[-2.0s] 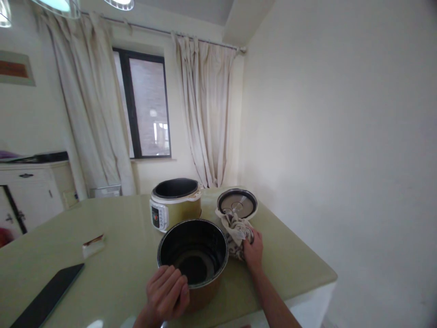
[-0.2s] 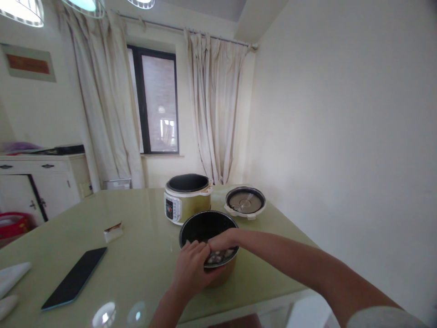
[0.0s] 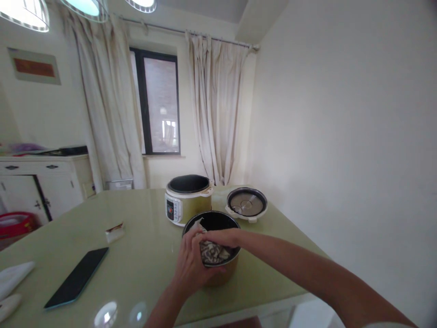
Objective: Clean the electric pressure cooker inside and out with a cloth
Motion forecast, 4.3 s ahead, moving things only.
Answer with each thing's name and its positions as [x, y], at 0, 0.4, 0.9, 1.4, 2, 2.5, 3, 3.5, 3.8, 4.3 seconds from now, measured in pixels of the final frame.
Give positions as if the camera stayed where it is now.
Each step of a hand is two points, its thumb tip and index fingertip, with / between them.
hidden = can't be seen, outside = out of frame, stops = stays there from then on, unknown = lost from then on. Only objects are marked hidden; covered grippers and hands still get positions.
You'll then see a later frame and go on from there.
beige patterned cloth: [212, 249] [210, 248] [224, 264] [214, 242] [228, 264] [225, 265] [224, 264] [212, 239] [209, 243] [228, 256]
copper-colored inner pot with black lining: [212, 248] [216, 251] [216, 256] [217, 263] [221, 258] [223, 256] [222, 255] [217, 257] [219, 254] [219, 254]
left hand: [224, 266]/[206, 238] [201, 218]/[204, 213] [202, 222]/[207, 217] [204, 227]/[208, 220] [204, 223]/[209, 220] [203, 223]/[209, 220] [201, 224]/[206, 219] [200, 225]/[206, 219] [201, 226]/[206, 221] [198, 223]/[203, 217]
right hand: [198, 242]/[196, 249] [198, 236]/[194, 242] [219, 270]/[222, 266] [217, 232]/[217, 234] [229, 265]/[229, 258] [214, 262]/[212, 267] [218, 277]/[217, 266] [216, 240]/[221, 242] [217, 242]/[220, 242] [216, 263]/[215, 262]

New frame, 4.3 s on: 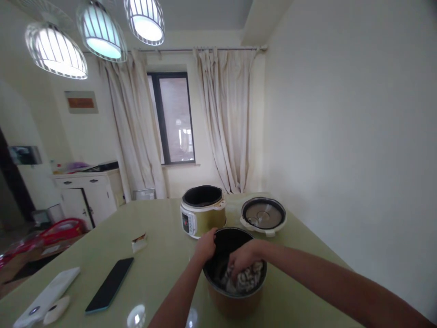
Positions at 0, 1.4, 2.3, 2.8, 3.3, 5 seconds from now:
beige patterned cloth: [244, 277] [238, 274] [229, 253] hidden hidden [253, 272]
copper-colored inner pot with black lining: [235, 272] [240, 262] [238, 265] [238, 261] [239, 260] [243, 265]
left hand: [213, 236]/[217, 230] [216, 234]/[222, 224] [217, 232]/[223, 224] [218, 230]/[224, 223] [217, 233]/[222, 223] [220, 234]/[227, 224]
right hand: [231, 283]/[230, 282] [224, 273]/[218, 272] [235, 254]/[236, 253] unknown

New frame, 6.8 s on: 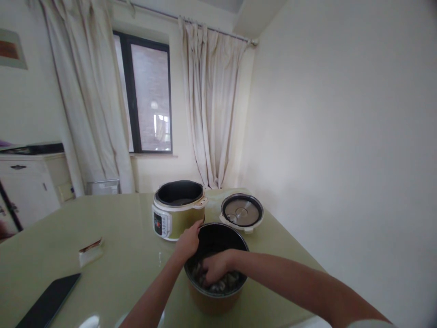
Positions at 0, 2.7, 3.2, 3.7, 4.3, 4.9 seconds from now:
beige patterned cloth: [217, 281] [221, 243] [215, 255] [214, 273] [215, 280] [215, 296]
left hand: [197, 229]/[202, 221] [203, 225]/[206, 228] [198, 228]/[202, 225] [200, 226]/[204, 221] [218, 300]/[223, 257] [219, 316]/[233, 271]
right hand: [205, 288]/[199, 285] [220, 266]/[222, 269] [224, 264]/[225, 261] [200, 258]/[202, 258] [248, 251]/[242, 238] [246, 251]/[240, 239]

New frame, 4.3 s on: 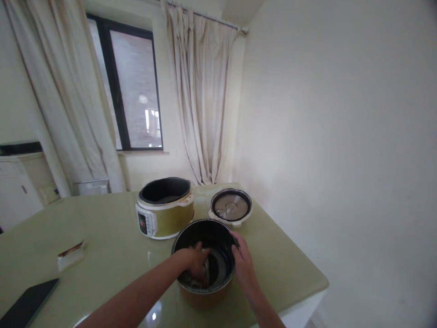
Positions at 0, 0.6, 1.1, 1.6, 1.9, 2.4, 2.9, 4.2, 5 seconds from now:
beige patterned cloth: [201, 275] [194, 293] [201, 286] [187, 290] [171, 289] [191, 284] [167, 284] [181, 289] [186, 290]
copper-colored inner pot with black lining: [204, 262] [205, 261] [201, 260] [195, 263] [190, 266] stops
left hand: [202, 295]/[211, 252] [196, 314]/[216, 267] [198, 303]/[210, 269] [181, 308]/[200, 272] [165, 301]/[184, 266] [184, 298]/[201, 266] [170, 300]/[182, 267] [196, 307]/[195, 274] [199, 303]/[198, 272]
right hand: [234, 246]/[229, 233] [232, 246]/[227, 234] [230, 248]/[226, 235] [225, 244]/[219, 244] [217, 274]/[218, 262] [208, 264]/[209, 271] [212, 260]/[214, 263] [206, 293]/[213, 276] [198, 300]/[211, 279]

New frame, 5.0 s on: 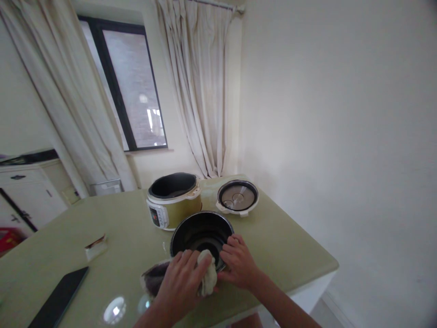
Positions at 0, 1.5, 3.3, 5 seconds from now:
beige patterned cloth: [199, 274] [193, 211] hidden [205, 243]
copper-colored inner pot with black lining: [203, 251] [213, 247] [214, 250] [208, 249]
left hand: [212, 285]/[210, 258] [193, 204]/[182, 195] unknown
right hand: [211, 282]/[223, 264] [212, 273]/[223, 273] [214, 278]/[222, 273] [202, 272]/[215, 227]

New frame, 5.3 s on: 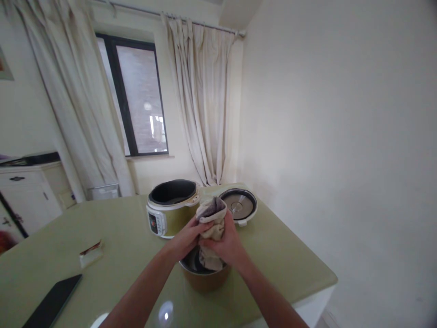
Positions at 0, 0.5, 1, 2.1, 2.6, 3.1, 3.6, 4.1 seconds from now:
beige patterned cloth: [212, 231] [207, 232] [211, 236] [198, 211] [214, 210] [217, 204] [213, 224] [210, 210]
left hand: [212, 219]/[212, 208] [180, 210]/[186, 212] [194, 226]/[200, 220] [173, 178]/[169, 183] [206, 175]/[201, 177] [210, 195]/[206, 185] [201, 184]/[210, 192] [201, 210]/[197, 195]
right hand: [202, 241]/[219, 205] [218, 230]/[216, 209] [218, 224]/[215, 207] [232, 186]/[236, 190] [215, 170]/[217, 177] [221, 169]/[220, 164] [218, 191]/[219, 179] [218, 196]/[216, 181]

